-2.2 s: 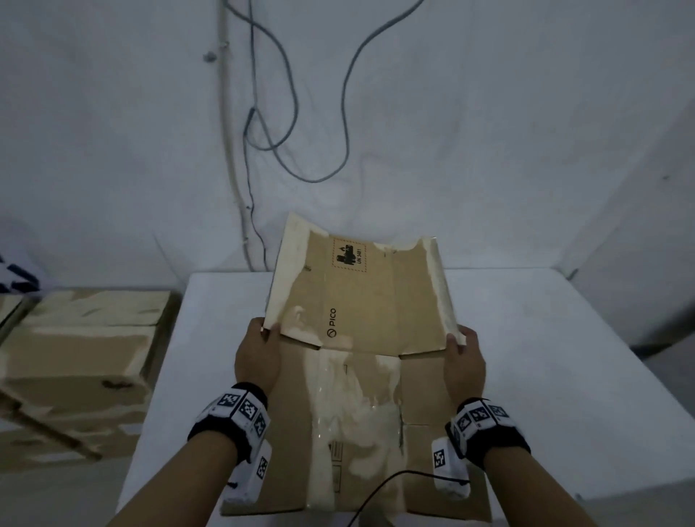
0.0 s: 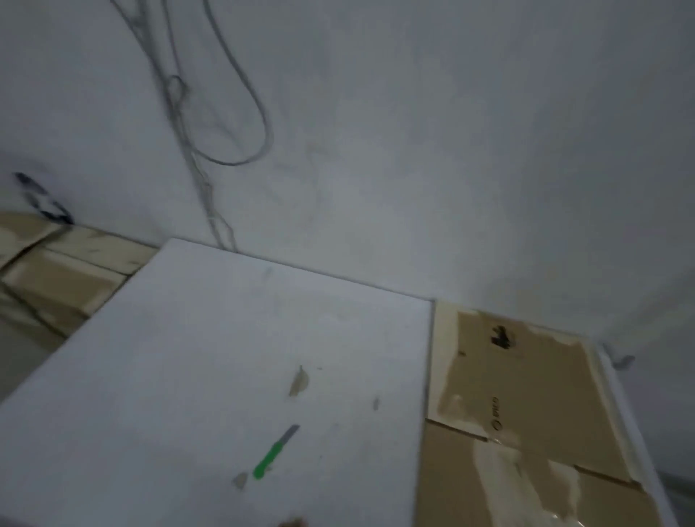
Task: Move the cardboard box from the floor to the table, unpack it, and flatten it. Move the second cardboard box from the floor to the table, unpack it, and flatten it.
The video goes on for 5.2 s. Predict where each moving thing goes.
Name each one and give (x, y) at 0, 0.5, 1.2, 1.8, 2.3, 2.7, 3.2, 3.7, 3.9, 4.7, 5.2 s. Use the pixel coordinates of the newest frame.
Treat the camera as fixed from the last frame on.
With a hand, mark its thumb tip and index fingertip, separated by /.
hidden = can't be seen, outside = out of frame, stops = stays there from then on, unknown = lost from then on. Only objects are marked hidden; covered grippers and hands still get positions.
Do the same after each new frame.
taped brown PICO cardboard box: (78, 274) (78, 274) (78, 274) (78, 274) (89, 268) (79, 264) (24, 243) outside outside (132, 271) (171, 330)

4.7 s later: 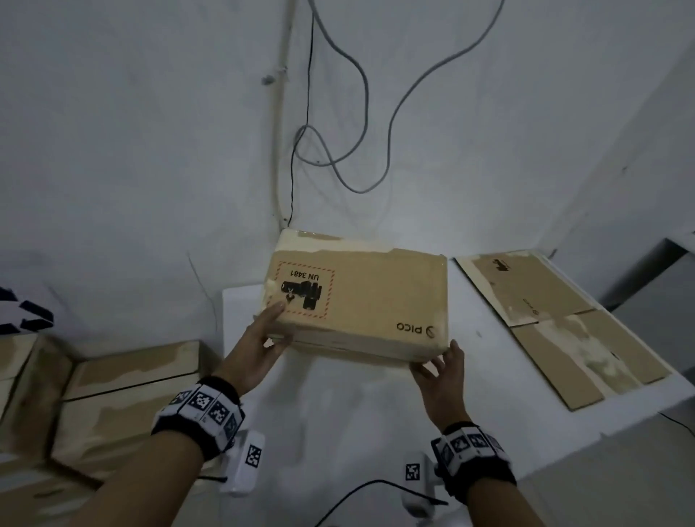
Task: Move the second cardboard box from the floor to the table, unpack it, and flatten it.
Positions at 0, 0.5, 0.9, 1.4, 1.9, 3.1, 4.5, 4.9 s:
taped brown PICO cardboard box: (356, 299) (354, 347) (361, 350) stops
green-handled knife: hidden hidden (463, 396) (426, 286) (323, 297) (368, 330) (454, 357) (464, 361)
left hand: (287, 315)/(290, 306) (278, 360)/(279, 356) (308, 344)/(267, 353) (323, 316)/(292, 301) (317, 322)/(299, 307) (330, 325)/(298, 307) (432, 370)/(412, 357) (429, 363)/(413, 358)
right hand: (420, 360)/(433, 341) (442, 371)/(430, 376) (455, 389)/(459, 387) (413, 281)/(418, 289) (312, 299)/(312, 300) (369, 329)/(367, 336) (438, 355)/(430, 357) (444, 355)/(441, 354)

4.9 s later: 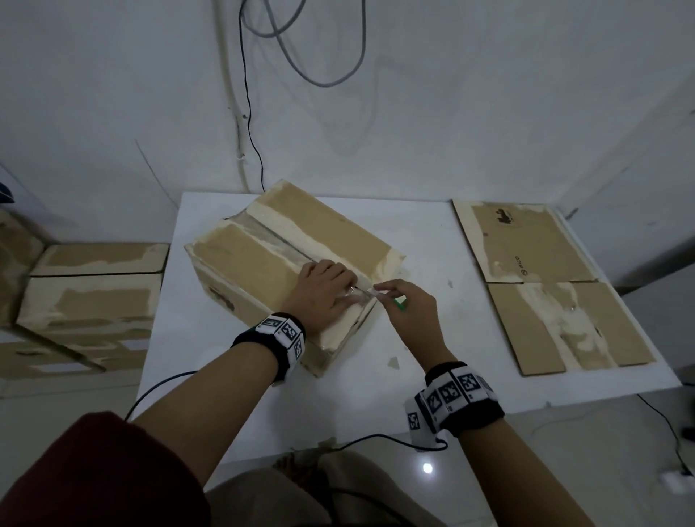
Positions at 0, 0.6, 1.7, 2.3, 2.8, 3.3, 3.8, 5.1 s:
taped brown PICO cardboard box: (293, 272) (294, 271) (306, 269) (306, 268) (307, 268) (310, 267) (321, 286) (319, 321)
green-handled knife: (393, 299) (374, 307) (396, 319) (391, 310) (422, 300) (409, 269) (409, 271) (410, 276)
left hand: (359, 296)/(348, 289) (356, 292)/(349, 287) (365, 281)/(337, 278) (365, 283)/(347, 283) (355, 264)/(328, 269) (346, 247)/(328, 266) (325, 296)/(301, 266) (400, 344)/(379, 300)
right hand: (378, 291)/(376, 289) (365, 306)/(371, 312) (383, 315)/(384, 311) (380, 307)/(390, 312) (405, 296)/(411, 298) (409, 265)/(410, 269) (410, 271)/(408, 269) (399, 280)/(400, 285)

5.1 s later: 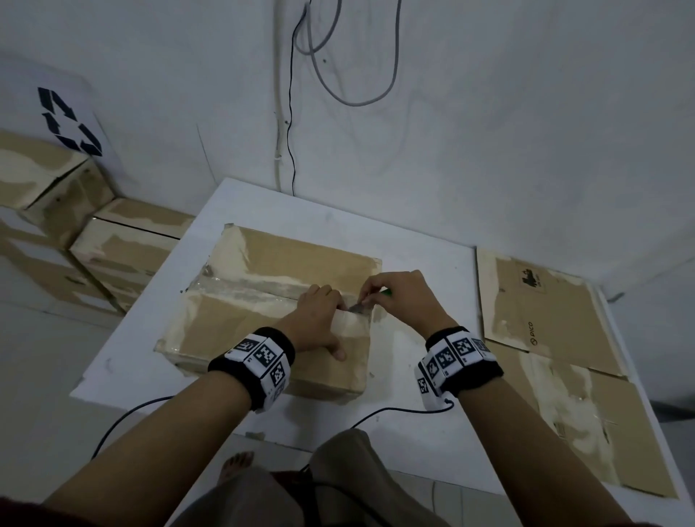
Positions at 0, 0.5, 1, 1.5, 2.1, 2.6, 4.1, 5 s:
taped brown PICO cardboard box: (277, 310) (276, 309) (273, 291) (278, 314) (284, 308) (280, 307) (276, 301) (278, 297)
green-handled knife: (378, 294) (390, 302) (390, 326) (400, 311) (387, 280) (374, 269) (370, 259) (362, 262)
left hand: (347, 358)/(343, 310) (345, 355)/(341, 309) (349, 310)/(344, 260) (357, 368)/(349, 329) (338, 256)/(340, 261) (331, 261)/(333, 256) (337, 253)/(334, 254) (338, 244)/(336, 243)
right hand: (367, 296)/(365, 301) (382, 302)/(378, 307) (384, 325)/(383, 327) (397, 296)/(395, 299) (369, 274)/(372, 275) (362, 268)/(367, 274) (371, 257)/(368, 259) (363, 266)/(365, 272)

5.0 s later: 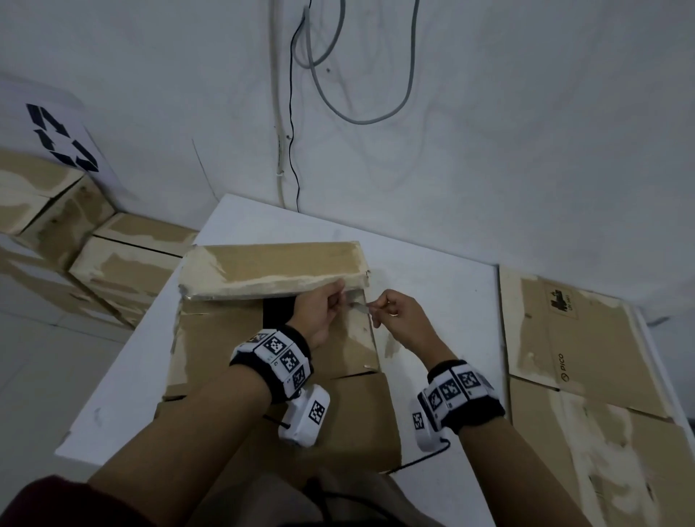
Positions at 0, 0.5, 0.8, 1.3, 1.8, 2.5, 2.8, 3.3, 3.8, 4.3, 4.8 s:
taped brown PICO cardboard box: (277, 348) (280, 348) (283, 326) (284, 332) (277, 326) (271, 340) (269, 332) (234, 336) (264, 308) (291, 319) (287, 319)
green-handled knife: (371, 308) (416, 367) (421, 371) stops
left hand: (344, 283)/(341, 284) (332, 232)/(332, 247) (272, 253)/(246, 219) (274, 286)/(234, 238) (151, 234)/(167, 239) (187, 354)/(194, 326) (177, 333)/(187, 309) (111, 302)/(121, 319) (149, 256)/(197, 265) (313, 318)/(256, 242) (245, 317)/(211, 343)
right hand: (373, 306)/(375, 313) (410, 378)/(409, 365) (385, 290)/(381, 274) (292, 313)/(333, 237) (382, 248)/(372, 251) (345, 370)/(364, 328) (299, 443)/(322, 396) (248, 363)/(283, 336) (329, 311)/(351, 308) (319, 313)/(347, 306) (317, 311)/(354, 299)

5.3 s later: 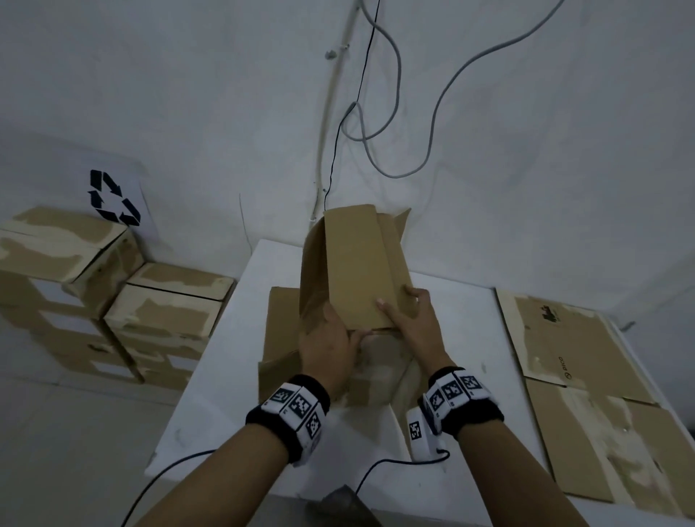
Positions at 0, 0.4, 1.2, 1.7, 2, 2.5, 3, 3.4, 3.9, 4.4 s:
taped brown PICO cardboard box: (353, 315) (353, 304) (331, 368) (329, 376) (325, 390) (326, 371) (326, 348) (327, 349) (327, 348) (329, 354)
left hand: (367, 324)/(333, 308) (343, 294)/(326, 290) (283, 349)/(272, 347) (284, 364)/(253, 347) (309, 430)/(301, 402) (310, 408)/(305, 379) (317, 421)/(311, 387) (314, 415)/(301, 385) (318, 341)/(311, 321) (331, 291)/(321, 276)
right hand: (379, 300)/(405, 286) (354, 318)/(392, 274) (362, 353)/(392, 354) (379, 382)/(389, 364) (350, 426)/(361, 394) (343, 406)/(358, 376) (340, 413)/(350, 382) (341, 409)/(354, 381) (343, 342)/(355, 322) (339, 292)/(349, 275)

